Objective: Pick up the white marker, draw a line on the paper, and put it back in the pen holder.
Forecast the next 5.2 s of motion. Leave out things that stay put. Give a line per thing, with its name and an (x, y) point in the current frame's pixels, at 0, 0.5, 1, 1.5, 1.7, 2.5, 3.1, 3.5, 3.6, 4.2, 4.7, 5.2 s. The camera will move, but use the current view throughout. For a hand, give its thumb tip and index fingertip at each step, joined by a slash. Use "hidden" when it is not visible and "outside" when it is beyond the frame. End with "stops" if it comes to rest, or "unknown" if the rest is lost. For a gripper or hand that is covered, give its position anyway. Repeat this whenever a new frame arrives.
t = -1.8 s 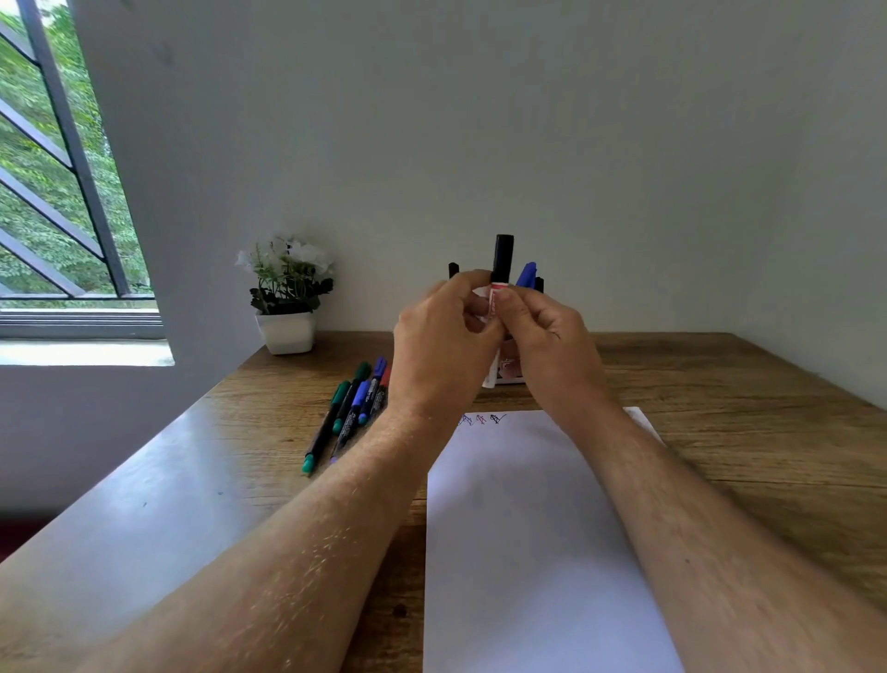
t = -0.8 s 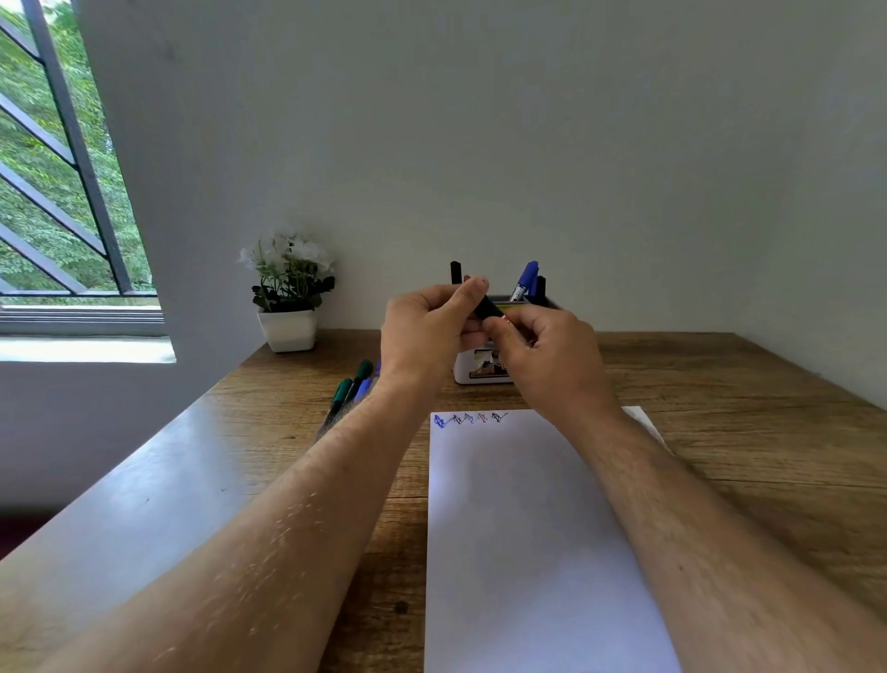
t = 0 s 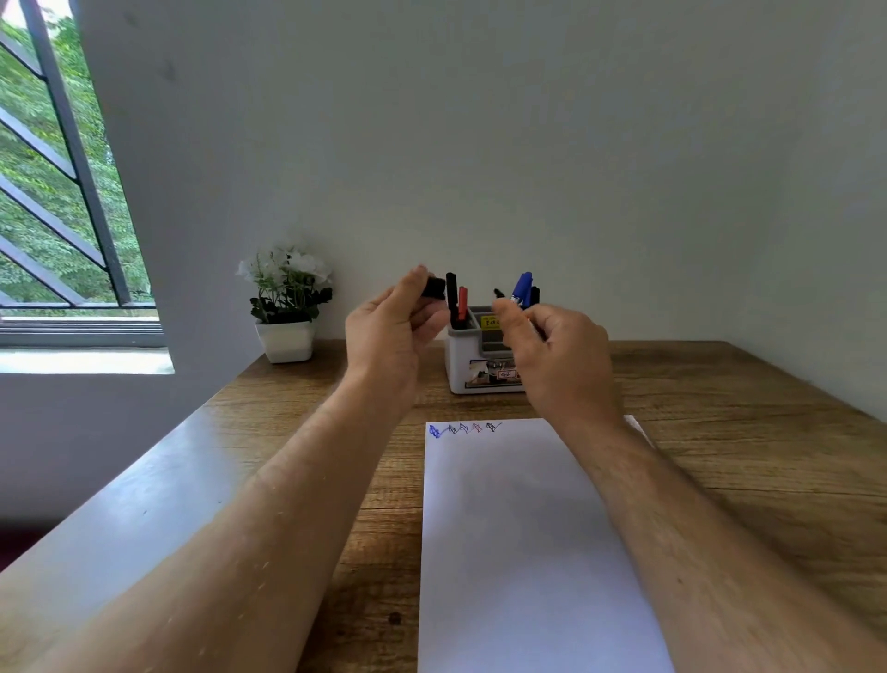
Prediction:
white marker: (534, 326) (529, 308) (567, 298) (571, 357) (561, 364) (541, 379) (545, 380) (542, 380) (540, 380) (560, 360) (560, 341) (529, 333)
black marker cap: (432, 287) (439, 311) (427, 335) hidden hidden hidden hidden hidden hidden hidden (436, 342) (449, 329)
left hand: (424, 272)/(435, 283) (429, 317)/(461, 290) (418, 343)/(445, 335) (468, 375)/(499, 384) (487, 417)/(498, 396) (485, 430)/(502, 422) (484, 432)/(502, 424) (483, 431)/(503, 424) (484, 431)/(502, 422) (500, 391)/(506, 394) (441, 330)/(454, 297) (443, 312)/(460, 301)
right hand: (499, 297)/(513, 349) (531, 301)/(510, 288) (539, 310)/(534, 291) (526, 351)/(514, 365) (512, 372)/(512, 379) (498, 400)/(517, 399) (501, 398)/(521, 403) (500, 398)/(520, 401) (497, 401)/(520, 408) (519, 374)/(537, 385) (505, 344)/(516, 343) (543, 325)/(525, 325)

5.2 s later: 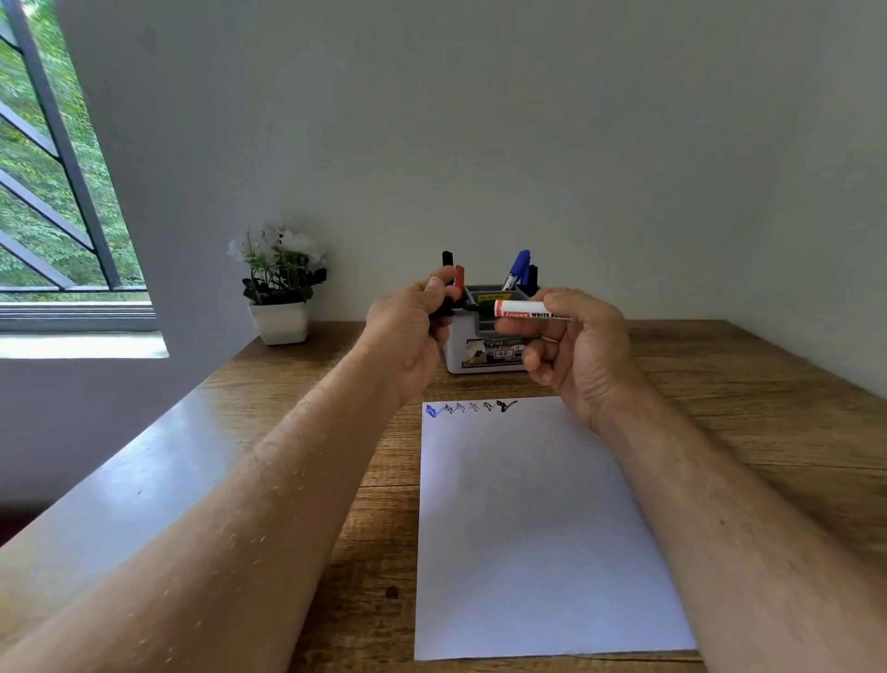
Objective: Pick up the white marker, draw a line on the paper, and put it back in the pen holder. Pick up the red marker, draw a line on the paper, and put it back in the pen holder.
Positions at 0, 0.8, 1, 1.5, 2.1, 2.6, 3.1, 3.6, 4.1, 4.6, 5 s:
white marker: (527, 309) (487, 324) (492, 326) (496, 329) (496, 332) (463, 272) (484, 244) (487, 281) (492, 285) stops
black marker cap: (445, 307) (443, 304) (444, 303) (452, 305) (458, 307) (432, 228) (476, 204) (486, 248) (502, 274) stops
left hand: (438, 290)/(456, 278) (440, 280)/(435, 290) (434, 281)/(431, 294) (445, 285)/(443, 294) (486, 314)/(456, 291) (460, 249)/(423, 209) (486, 226)/(471, 187) (480, 255)/(483, 223) (454, 258)/(455, 261) (384, 360)/(369, 345) (383, 363)/(364, 348)
right hand: (540, 301)/(523, 302) (498, 328)/(496, 318) (493, 334)/(495, 326) (492, 334)/(502, 335) (493, 329)/(504, 334) (527, 302)/(523, 333) (509, 313)/(513, 348) (500, 319)/(504, 350) (509, 320)/(517, 361) (505, 324)/(517, 366) (495, 326)/(506, 364)

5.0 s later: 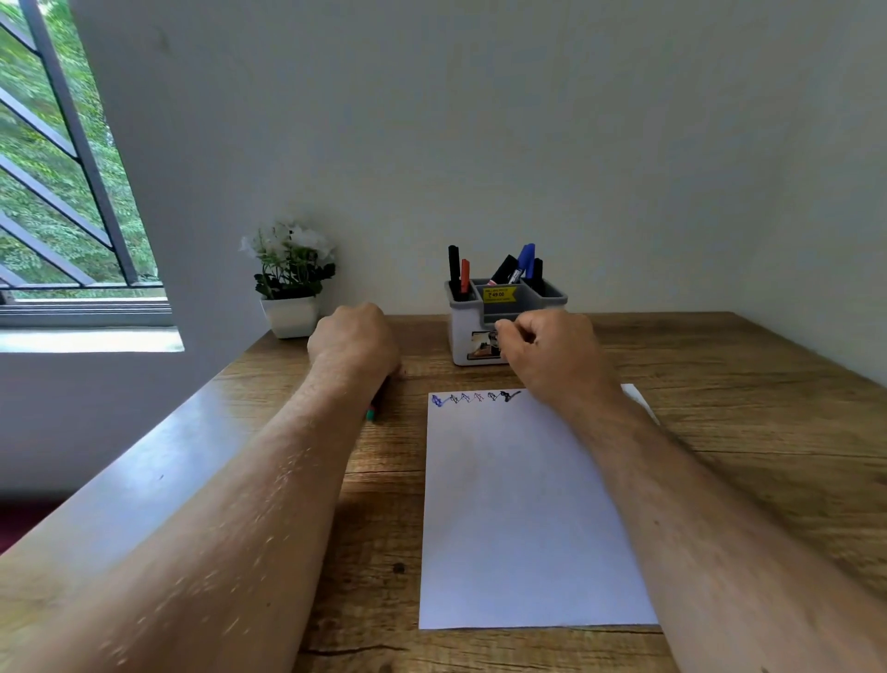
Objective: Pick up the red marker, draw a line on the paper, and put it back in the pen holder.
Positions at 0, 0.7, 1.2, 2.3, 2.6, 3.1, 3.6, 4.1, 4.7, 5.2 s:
red marker with black barrel: (378, 394) (414, 372) (452, 284) (509, 303) (515, 312) (523, 308) (546, 303) (547, 282) (554, 273) (587, 330)
red marker cap: hidden (424, 357) (445, 229) (491, 273) (486, 290) (481, 287) (448, 266) hidden hidden hidden
left hand: (390, 355)/(372, 341) (423, 356)/(396, 344) (462, 247)/(452, 262) (479, 263)/(487, 282) (474, 257)/(479, 284) (465, 260)/(473, 283) (431, 277)/(444, 263) (436, 303)/(472, 278) (512, 371)/(506, 362) (515, 415)/(512, 384)
right hand: (499, 318)/(510, 355) (497, 319)/(504, 354) (501, 303)/(497, 315) (504, 287)/(485, 297) (494, 301)/(484, 298) (492, 293)/(504, 315) (513, 284)/(514, 301) (542, 279)/(529, 268) (549, 292)/(543, 285) (540, 339)/(537, 353)

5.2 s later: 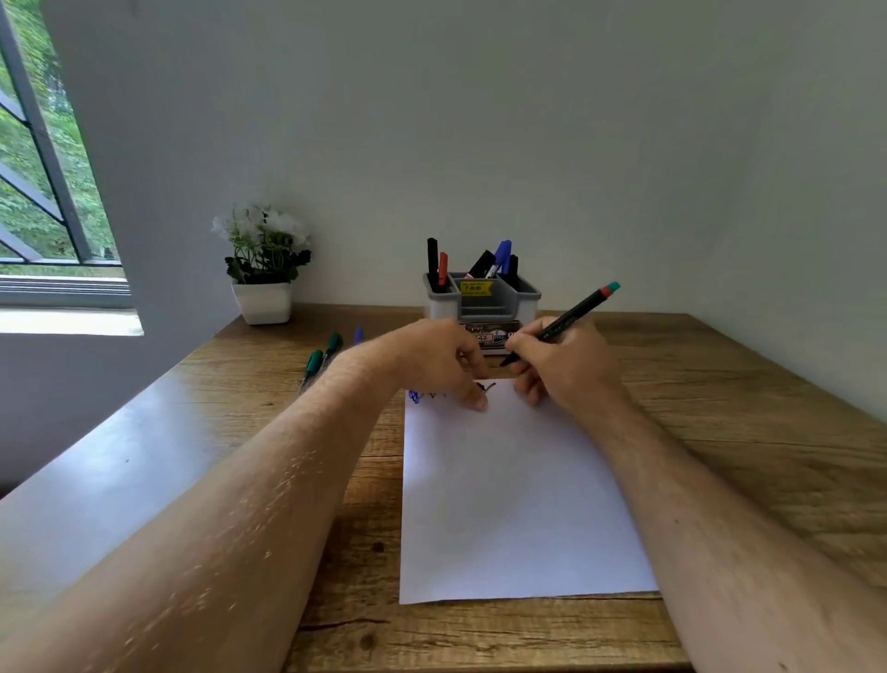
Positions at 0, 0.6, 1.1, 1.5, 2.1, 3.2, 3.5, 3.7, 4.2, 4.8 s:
red marker with black barrel: (560, 325) (541, 337) (539, 339) (537, 340) (540, 342) (558, 315) (554, 313) (551, 312) (536, 313) (505, 305)
left hand: (489, 404)/(488, 375) (486, 405)/(492, 383) (486, 406)/(493, 387) (487, 406)/(492, 388) (486, 407)/(493, 388) (422, 307)/(436, 252) (443, 291)/(439, 255) (436, 283)/(432, 260) (451, 290)/(449, 265) (439, 272)/(430, 273)
right hand: (515, 332)/(512, 345) (501, 356)/(511, 369) (499, 363)/(512, 375) (499, 361)/(509, 373) (499, 365)/(517, 374) (516, 305)/(511, 305) (529, 302)/(511, 305) (541, 303)/(521, 303) (525, 303)/(507, 300) (503, 306)/(492, 298)

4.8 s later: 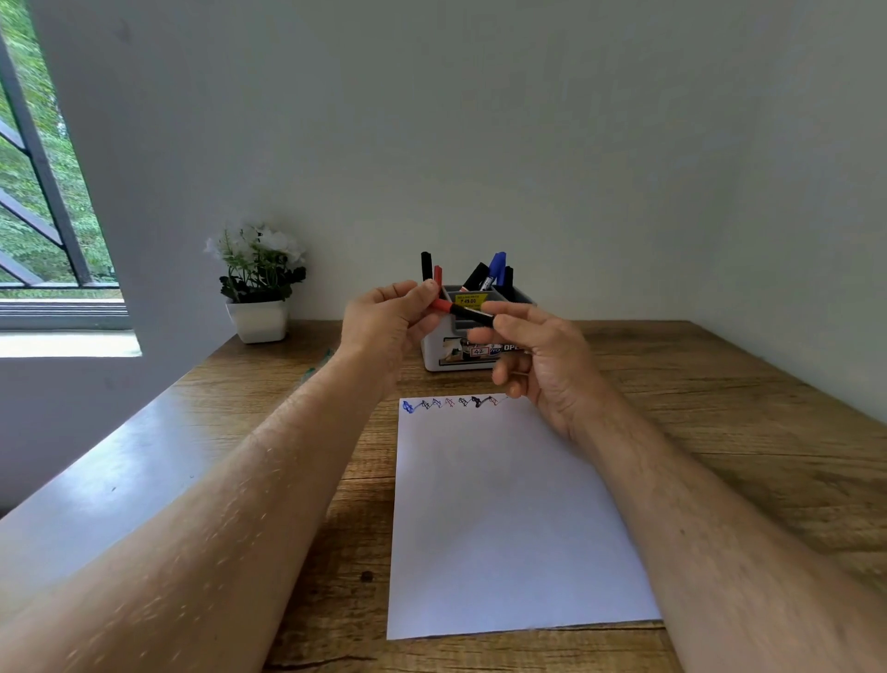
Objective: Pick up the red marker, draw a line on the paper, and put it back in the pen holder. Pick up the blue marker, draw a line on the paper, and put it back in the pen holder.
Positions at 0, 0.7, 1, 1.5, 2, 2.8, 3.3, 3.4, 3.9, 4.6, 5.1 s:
red marker with black barrel: (495, 319) (475, 337) (483, 337) (473, 329) (456, 305) (439, 277) (443, 291) stops
red marker cap: (438, 304) (428, 305) (439, 306) (421, 290) (400, 270) (429, 241) (434, 266) (437, 275) stops
left hand: (430, 287)/(422, 287) (412, 284)/(409, 285) (417, 285)/(416, 285) (442, 285)/(421, 274) (416, 279)/(382, 257) (437, 254)/(418, 221) (455, 281)/(428, 249) (458, 281)/(428, 258) (413, 290)/(409, 308) (373, 365)/(342, 351) (365, 366)/(340, 355)
right hand: (495, 320)/(484, 312) (471, 339)/(476, 341) (477, 335)/(480, 344) (463, 339)/(474, 341) (480, 330)/(486, 327) (468, 337)/(477, 339) (464, 339)/(476, 346) (465, 340)/(477, 350) (470, 337)/(483, 352) (467, 343)/(481, 361) (464, 341)/(479, 360)

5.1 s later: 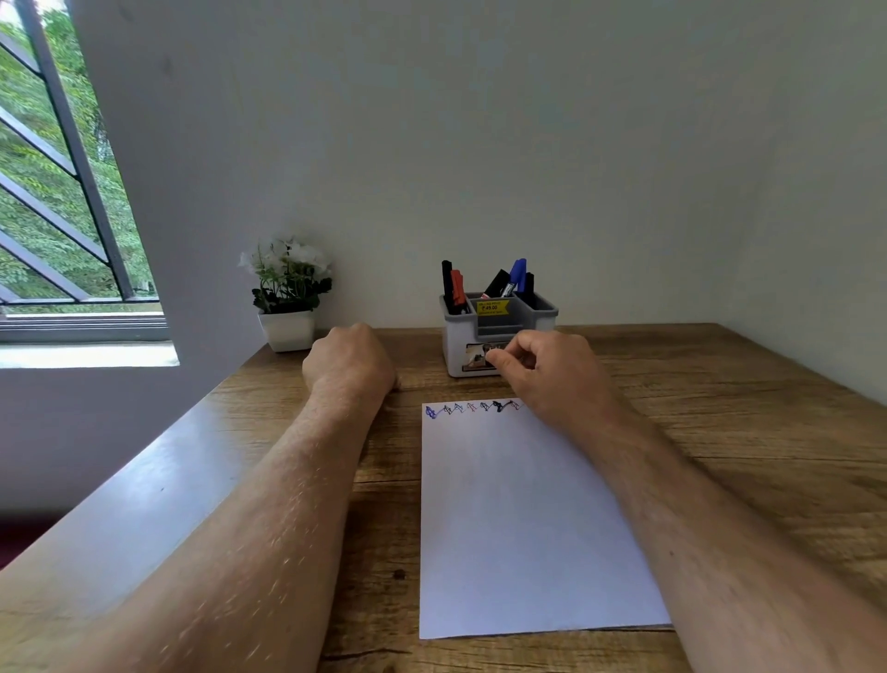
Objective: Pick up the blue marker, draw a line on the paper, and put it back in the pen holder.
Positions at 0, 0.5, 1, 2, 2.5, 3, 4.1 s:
blue marker with black barrel: hidden (420, 340) (517, 305) (538, 314) (555, 304) (581, 304) (572, 359)
blue marker cap: hidden (419, 304) (519, 263) (501, 294) (492, 270) hidden hidden
left hand: (390, 373)/(366, 362) (428, 328)/(410, 344) (521, 304)/(520, 303) (485, 270)/(493, 290) (476, 289)/(477, 271) (459, 288)/(462, 312) (521, 423)/(517, 403)
right hand: (487, 347)/(502, 366) (489, 347)/(503, 367) (528, 289)/(515, 285) (510, 302)/(513, 329) (556, 301)/(533, 306) (568, 312)/(563, 301) (528, 374)/(540, 387)

